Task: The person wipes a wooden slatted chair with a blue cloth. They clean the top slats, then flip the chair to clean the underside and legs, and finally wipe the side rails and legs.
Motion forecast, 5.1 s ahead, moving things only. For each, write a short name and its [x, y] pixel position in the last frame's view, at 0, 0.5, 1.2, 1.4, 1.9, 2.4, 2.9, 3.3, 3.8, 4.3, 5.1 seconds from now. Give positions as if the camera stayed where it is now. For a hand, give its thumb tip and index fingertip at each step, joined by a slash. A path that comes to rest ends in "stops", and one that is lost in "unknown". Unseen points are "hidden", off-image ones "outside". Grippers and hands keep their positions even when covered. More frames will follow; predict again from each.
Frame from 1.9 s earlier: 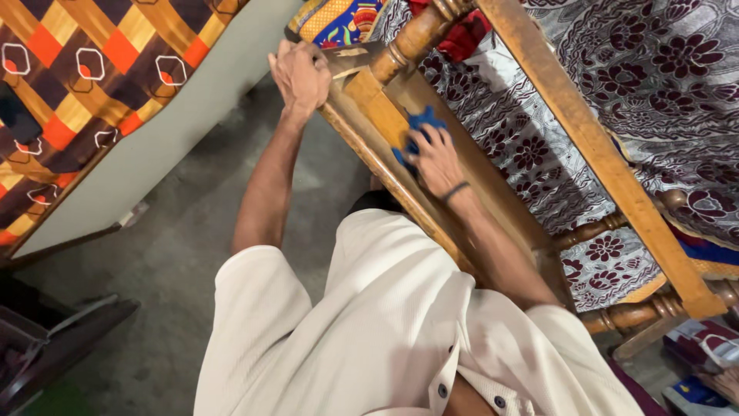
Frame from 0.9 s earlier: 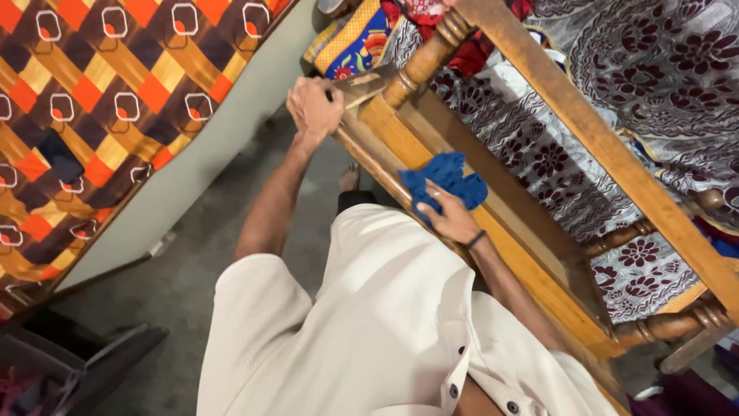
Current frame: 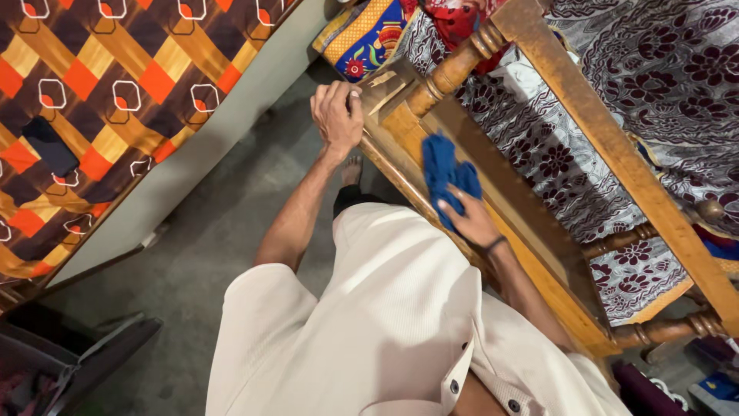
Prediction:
blue cloth: [448, 177] [462, 189] [404, 129] [412, 137] [463, 194] [445, 171] [343, 86] [376, 90] [416, 150] [499, 235] [434, 135]
wooden slatted chair with turned legs: [552, 202] [560, 204] [570, 217] [574, 221] [574, 233] [580, 238] [565, 229] [568, 222] [577, 228] stops
left hand: [357, 96]/[357, 93] [354, 95]/[352, 84] [355, 101]/[357, 96] [357, 101]/[358, 96] [362, 97]/[362, 95] [361, 96]/[362, 88] [363, 97]/[345, 66] [366, 97]/[347, 67] [365, 92]/[365, 77] [365, 90]/[367, 88] [364, 97]/[366, 95]
right hand: [441, 205]/[447, 188] [439, 206]/[438, 192] [378, 136]/[376, 116] [397, 154]/[396, 135] [466, 226]/[475, 206] [436, 196]/[438, 172] [354, 115]/[349, 91] [362, 112]/[360, 103] [428, 174]/[432, 161] [517, 229]/[506, 222] [427, 158]/[426, 120]

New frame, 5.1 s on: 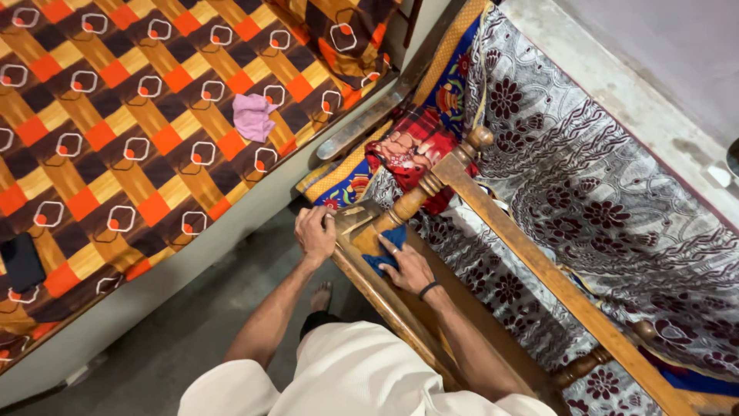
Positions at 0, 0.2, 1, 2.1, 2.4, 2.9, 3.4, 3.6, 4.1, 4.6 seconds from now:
blue cloth: [387, 247] [391, 252] [450, 323] [379, 227] [378, 230] [373, 243] [407, 285] [396, 273] [366, 232] [371, 244]
wooden slatted chair with turned legs: [508, 324] [508, 326] [505, 330] [510, 334] [504, 341] [509, 333] [500, 331] [498, 328] [490, 333] [501, 341]
right hand: [382, 267]/[380, 235] [383, 269]/[384, 237] [453, 347]/[448, 315] [356, 242]/[358, 231] [357, 243]/[357, 233] [372, 274]/[359, 245] [405, 306]/[405, 284] [394, 290]/[394, 261] [344, 226]/[342, 206] [358, 248]/[356, 234]

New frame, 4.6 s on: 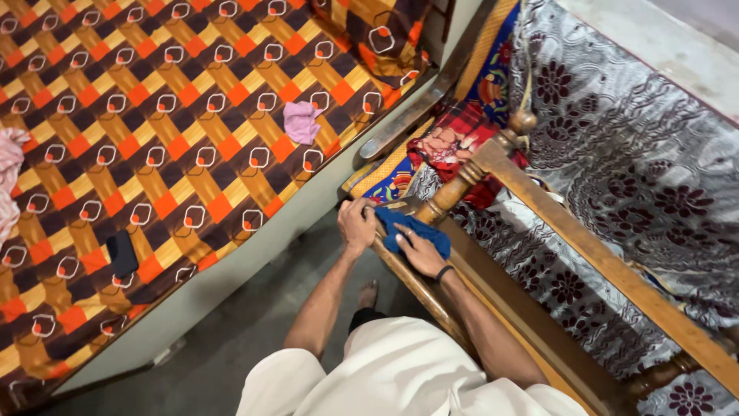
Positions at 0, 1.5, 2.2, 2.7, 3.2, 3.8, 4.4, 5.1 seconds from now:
blue cloth: [411, 233] [557, 382] [493, 313] [429, 244] [444, 253] [468, 279] [557, 396] [593, 371]
wooden slatted chair with turned legs: [554, 329] [587, 336] [581, 331] [573, 325] [580, 324] [577, 327] [584, 347] [596, 346]
left hand: [369, 208]/[372, 206] [366, 213]/[370, 210] [364, 213]/[368, 211] [362, 210]/[365, 209] [366, 208]/[370, 205] [376, 204]/[377, 200] [471, 267]/[467, 248] [579, 369]/[576, 356]
right hand: [399, 238]/[396, 225] [576, 397]/[571, 387] [482, 335]/[474, 309] [413, 263]/[408, 239] [445, 291]/[436, 268] [469, 318]/[466, 312] outside [600, 405]/[606, 384]

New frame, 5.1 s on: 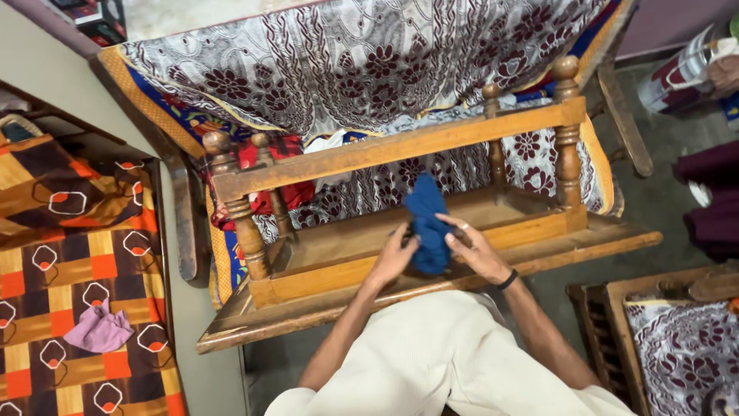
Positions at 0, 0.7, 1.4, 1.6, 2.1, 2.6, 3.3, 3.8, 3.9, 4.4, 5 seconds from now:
blue cloth: [427, 223] [375, 236] [402, 251] [423, 246] [481, 236] [541, 229] [520, 233] [530, 229] [535, 229] [608, 237] [504, 248]
wooden slatted chair with turned legs: [410, 208] [404, 208] [401, 213] [399, 212] [408, 207] [415, 198] [416, 199] [423, 196] [426, 191] [407, 185] [404, 182]
left hand: [418, 236]/[416, 224] [386, 263]/[379, 245] [404, 276]/[419, 240] [429, 272]/[449, 244] [489, 260]/[509, 242] [547, 246]/[569, 229] [509, 246]/[509, 225] [540, 248]/[525, 214] [541, 247]/[527, 219] [617, 244]/[601, 240] [490, 247]/[484, 248]
right hand: [447, 240]/[443, 218] [597, 216]/[621, 220] [605, 242]/[605, 240] [605, 238]/[606, 237] [598, 238]/[597, 239] [602, 236]/[600, 239] [642, 220]/[640, 232] [658, 215]/[646, 226] [657, 214]/[645, 227] [668, 224]/[638, 220] [666, 221]/[620, 216]

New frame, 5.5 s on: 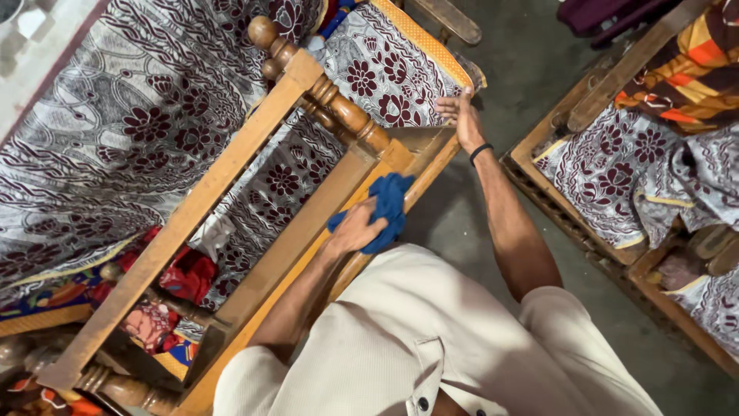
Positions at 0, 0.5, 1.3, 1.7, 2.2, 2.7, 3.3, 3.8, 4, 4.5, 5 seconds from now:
blue cloth: [382, 209] [443, 150] [398, 192] [387, 211] [405, 193] [441, 147] [372, 230] [409, 197] [426, 163] [417, 161] [395, 187]
wooden slatted chair with turned legs: [237, 254] [242, 270] [249, 268] [260, 263] [265, 262] [266, 263] [266, 257] [262, 268] [260, 269] [263, 276] [260, 269]
left hand: [384, 221]/[389, 207] [451, 140]/[443, 144] [393, 199]/[395, 198] [382, 222]/[387, 216] [414, 199]/[411, 187] [446, 149]/[443, 139] [372, 238]/[367, 236] [417, 199]/[418, 184] [432, 164]/[430, 158] [418, 160]/[418, 165] [392, 187]/[395, 188]
right hand: [469, 89]/[438, 102] [474, 95]/[445, 104] [464, 93]/[442, 106] [459, 92]/[447, 102] [455, 93]/[447, 101] [461, 91]/[449, 101] [458, 90]/[448, 100] [445, 102]/[443, 100] [447, 101]/[446, 99] [443, 102]/[442, 98] [432, 105]/[440, 100]

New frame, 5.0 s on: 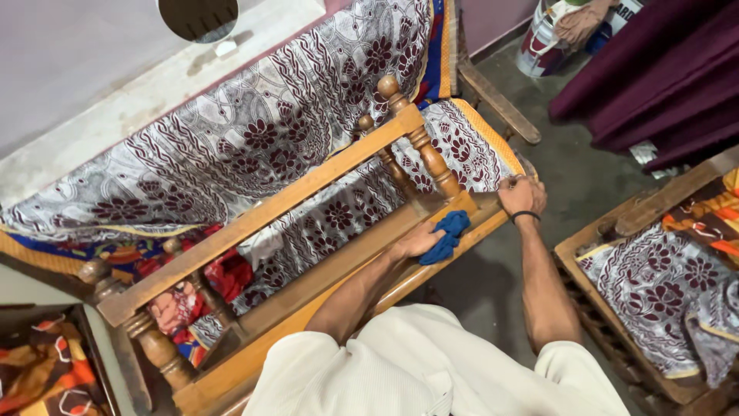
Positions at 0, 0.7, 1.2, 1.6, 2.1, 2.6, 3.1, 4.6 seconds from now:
blue cloth: [446, 236] [374, 260] [367, 253] [370, 259] [377, 273] [381, 283] [382, 286] [404, 273]
wooden slatted chair with turned legs: [298, 260] [291, 250] [290, 245] [297, 249] [305, 257] [308, 267] [306, 265] [286, 281]
left hand: [444, 233]/[445, 237] [365, 259]/[367, 262] [359, 254]/[359, 256] [363, 259]/[368, 265] [370, 274]/[373, 273] [376, 284]/[379, 283] [379, 286]/[380, 282] [412, 270]/[407, 263]
right hand: [503, 179]/[511, 179] [447, 186]/[457, 189] [439, 193]/[455, 193] [442, 193]/[454, 193] [456, 206]/[461, 204] [456, 214]/[467, 213] [455, 217]/[465, 215] [501, 193]/[506, 198]

